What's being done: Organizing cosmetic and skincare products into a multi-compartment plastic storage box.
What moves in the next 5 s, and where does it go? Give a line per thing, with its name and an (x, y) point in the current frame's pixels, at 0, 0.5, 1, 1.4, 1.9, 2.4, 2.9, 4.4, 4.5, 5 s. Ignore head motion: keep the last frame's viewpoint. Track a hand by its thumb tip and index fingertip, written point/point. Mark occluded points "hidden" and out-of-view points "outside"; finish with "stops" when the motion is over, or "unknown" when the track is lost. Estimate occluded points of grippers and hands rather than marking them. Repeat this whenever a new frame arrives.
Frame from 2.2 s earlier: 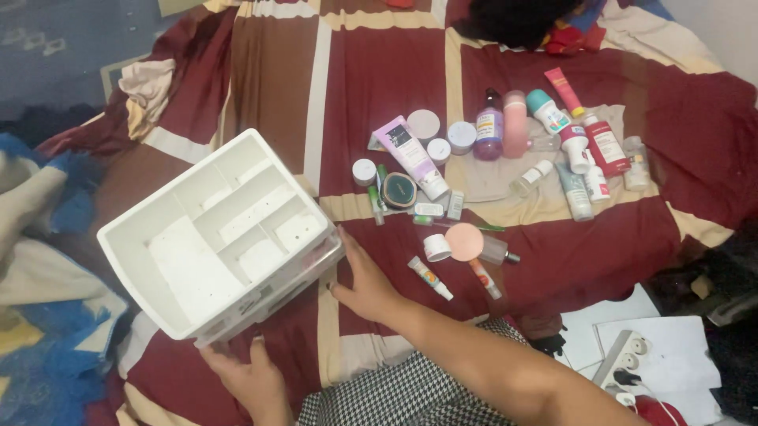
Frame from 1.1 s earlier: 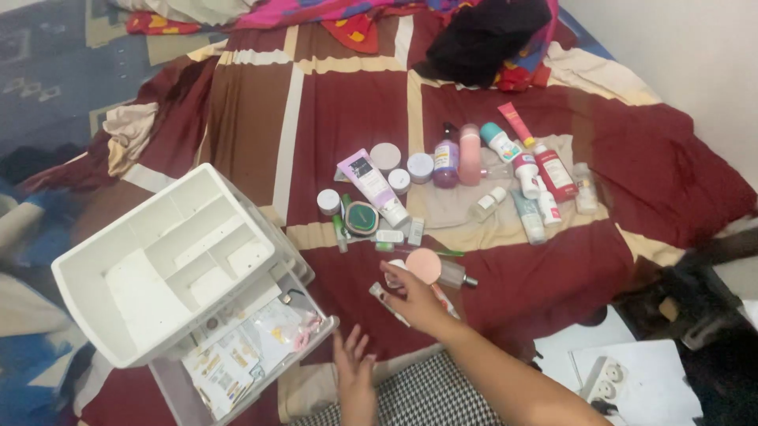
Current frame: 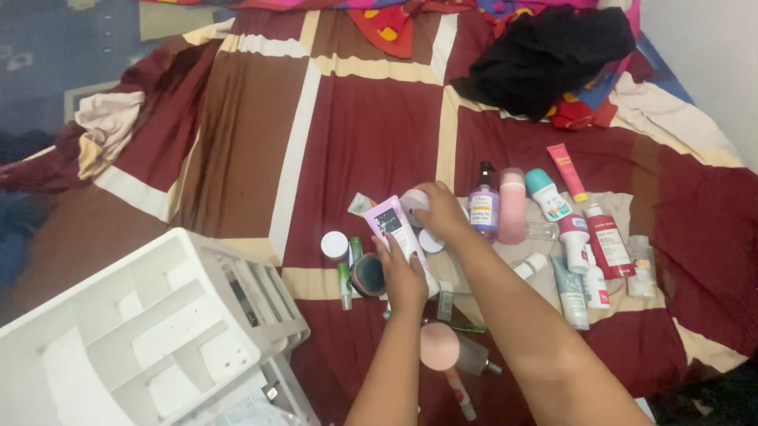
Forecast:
pale lilac round compact: (415, 201) (393, 318) (242, 418) (240, 400) (248, 396) stops
dark green compact: (368, 275) (368, 275) (368, 275) (368, 275) (368, 275) (364, 288) (337, 350) outside stops
peach round compact: (438, 347) (438, 347) (438, 347) (438, 347) (438, 347) (438, 347) (438, 347) (438, 347) (438, 347) (440, 331)
left hand: (413, 256)/(385, 232) (397, 375)/(351, 319) outside/(224, 391) outside/(236, 386) outside/(232, 398) outside/(313, 376) outside/(288, 380) outside outside (431, 359)/(428, 339)
right hand: (415, 215)/(418, 191) (416, 320)/(410, 276) outside/(260, 392) (274, 407)/(275, 396) (302, 385)/(287, 360) (357, 320)/(371, 262) (337, 392)/(343, 329) (358, 375)/(345, 356) (428, 328)/(426, 309) (456, 340)/(458, 311)

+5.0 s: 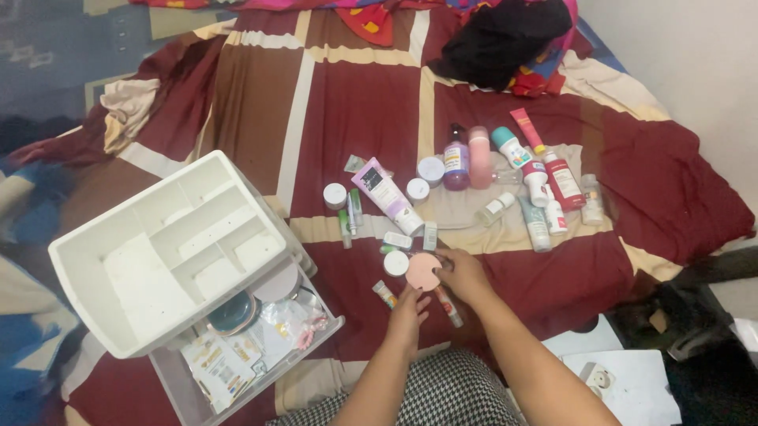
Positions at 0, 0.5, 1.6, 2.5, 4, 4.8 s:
peach round compact: (424, 271) (418, 263) (295, 329) stops
small white-lidded jar: (396, 263) (396, 263) (396, 263) (394, 271) (185, 349) (167, 346)
left hand: (417, 291)/(416, 281) (410, 329)/(406, 288) (251, 383)/(276, 335) (388, 281)/(378, 269) (169, 415)/(181, 364) (185, 404)/(191, 364)
right hand: (437, 273)/(437, 251) (440, 257)/(428, 243) (307, 356)/(310, 330) (409, 285)/(407, 257) (209, 362)/(203, 333) (253, 365)/(226, 353)

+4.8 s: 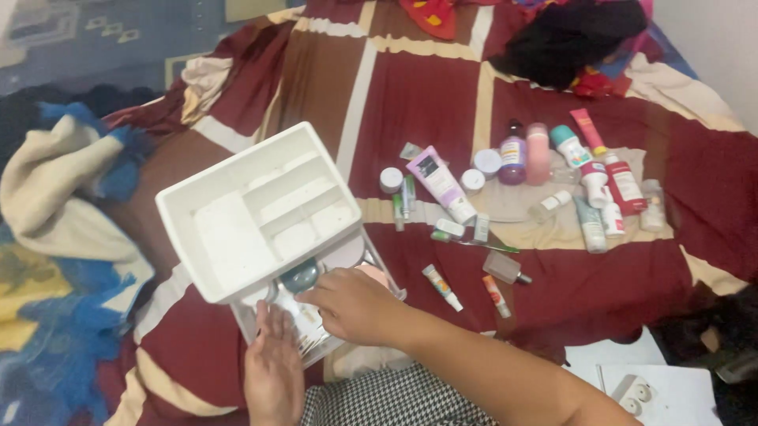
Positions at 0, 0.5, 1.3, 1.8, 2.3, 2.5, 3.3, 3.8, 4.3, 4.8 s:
small white-lidded jar: (473, 180) (472, 173) (472, 205) (479, 221) (377, 265) (301, 302) (250, 321) stops
small white-lidded jar: (391, 180) (391, 180) (391, 180) (391, 180) (391, 180) (391, 180) (391, 180) (411, 221) (433, 224) (368, 282)
left hand: (258, 343)/(259, 312) (457, 213)/(437, 188) (402, 211)/(391, 207) (456, 227)/(457, 215) (350, 311)/(350, 267) (258, 345)/(269, 304) (248, 369)/(236, 330) (419, 313)/(410, 275) (437, 268)/(423, 243) (370, 340)/(336, 284)
right hand: (324, 312)/(301, 299) (464, 197)/(460, 180) (473, 210)/(477, 192) (475, 240)/(482, 210) (388, 288)/(378, 240) (313, 318)/(296, 276) (283, 326)/(262, 316) (413, 234)/(408, 206) (453, 236)/(444, 213) (377, 312)/(361, 257)

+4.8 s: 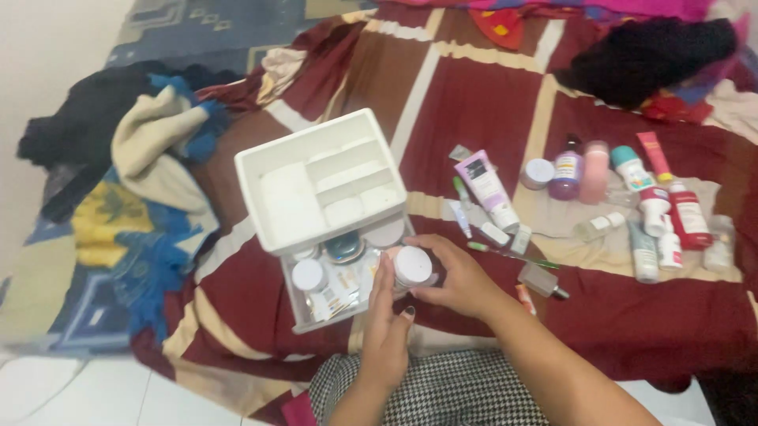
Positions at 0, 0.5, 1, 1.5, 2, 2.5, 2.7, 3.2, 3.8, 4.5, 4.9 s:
small white-lidded jar: (308, 275) (316, 305) (318, 309) (326, 308) stops
small white-lidded jar: (412, 265) (307, 273) (317, 278) stops
small white tube with colorful label: (475, 289) (475, 289) (475, 289) (475, 289) (474, 290) (480, 275) (445, 265) (351, 277) (361, 283) (360, 284) (365, 280)
left hand: (405, 314)/(384, 260) (283, 321)/(279, 285) (292, 319)/(291, 284) (435, 327)/(436, 287) (467, 298)/(466, 285) (483, 310)/(469, 280) (411, 316)/(410, 272) (294, 297)/(300, 268) (293, 297)/(301, 265) (332, 299)/(335, 265) (465, 316)/(479, 304)
right hand: (415, 293)/(409, 241) (325, 324)/(315, 283) (332, 343)/(322, 307) (530, 234)/(525, 224) (480, 300)/(482, 269) (488, 290)/(479, 269) (457, 282)/(448, 247) (362, 295)/(348, 264) (364, 286)/(358, 266) (387, 274)/(384, 266) (543, 278)/(542, 271)

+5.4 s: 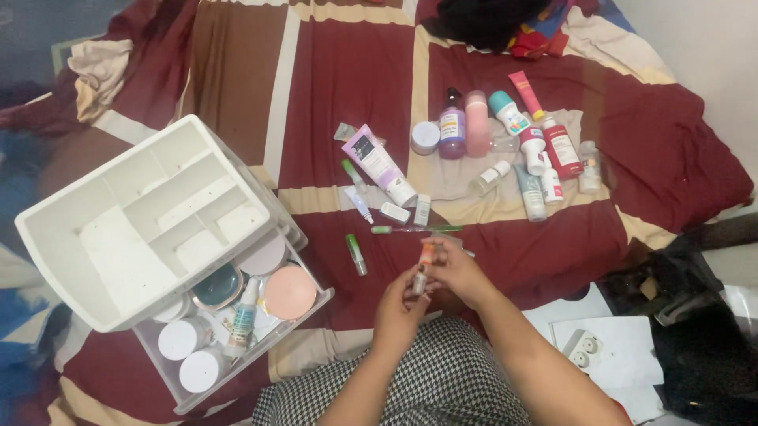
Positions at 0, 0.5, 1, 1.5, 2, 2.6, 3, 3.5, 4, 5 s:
orange lip balm tube: (423, 267) (324, 299) (246, 314) (247, 305) (258, 312) stops
green lip balm tube: (355, 253) (355, 253) (355, 253) (355, 253) (352, 254) (375, 252) (254, 299) (215, 314) (219, 322) (219, 312)
left hand: (426, 296)/(418, 267) (301, 307)/(288, 280) (235, 348)/(229, 337) (240, 347)/(232, 325) (347, 316)/(359, 300) (356, 313)/(347, 279) (230, 336)/(221, 315) (229, 355)/(216, 335) (225, 348)/(208, 328) (250, 343)/(241, 323)
right hand: (425, 269)/(424, 241) (357, 301)/(352, 288) (256, 290)/(252, 279) (273, 303)/(267, 300) (362, 262)/(363, 239) (389, 238)/(374, 235) (272, 275)/(263, 271) (226, 281)/(227, 266) (238, 292)/(244, 284) (285, 286)/(286, 267)

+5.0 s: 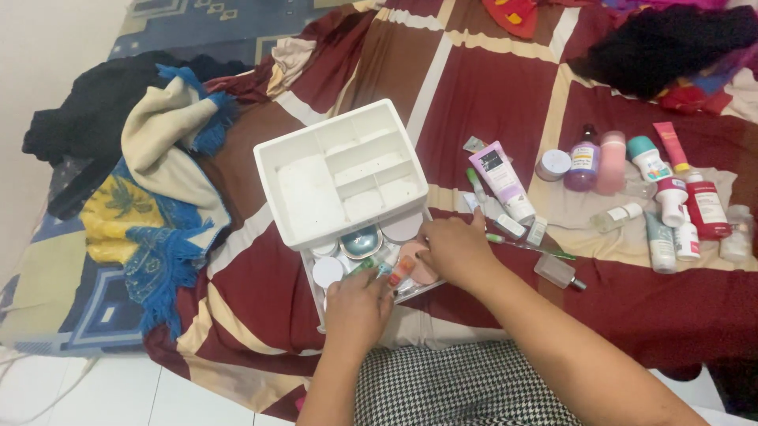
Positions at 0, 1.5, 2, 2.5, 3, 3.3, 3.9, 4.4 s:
peach round compact: (415, 259) (406, 242) (398, 226) (402, 233) stops
green lip balm tube: (366, 265) (372, 266) (368, 275) (364, 284) (364, 284) (364, 284) (364, 284) hidden
green lip balm tube: (475, 183) (475, 183) (475, 183) (475, 183) (482, 191) (481, 203) (506, 221) (406, 265)
small lavender tube: (473, 204) (473, 204) (473, 204) (473, 204) (473, 204) (482, 211) (498, 235) (381, 280)
left hand: (390, 296)/(384, 278) (401, 304)/(391, 279) (413, 289)/(400, 253) (509, 338)/(515, 314) (471, 240)/(468, 231) (482, 233)/(475, 224) (496, 273)/(480, 237) (380, 290)/(372, 273)
right hand: (424, 259)/(427, 244) (411, 248)/(409, 222) (413, 239)/(417, 232) (530, 217)/(530, 211) (480, 217)/(477, 202) (486, 220)/(491, 216) (520, 241)/(509, 221) (419, 276)/(418, 265)

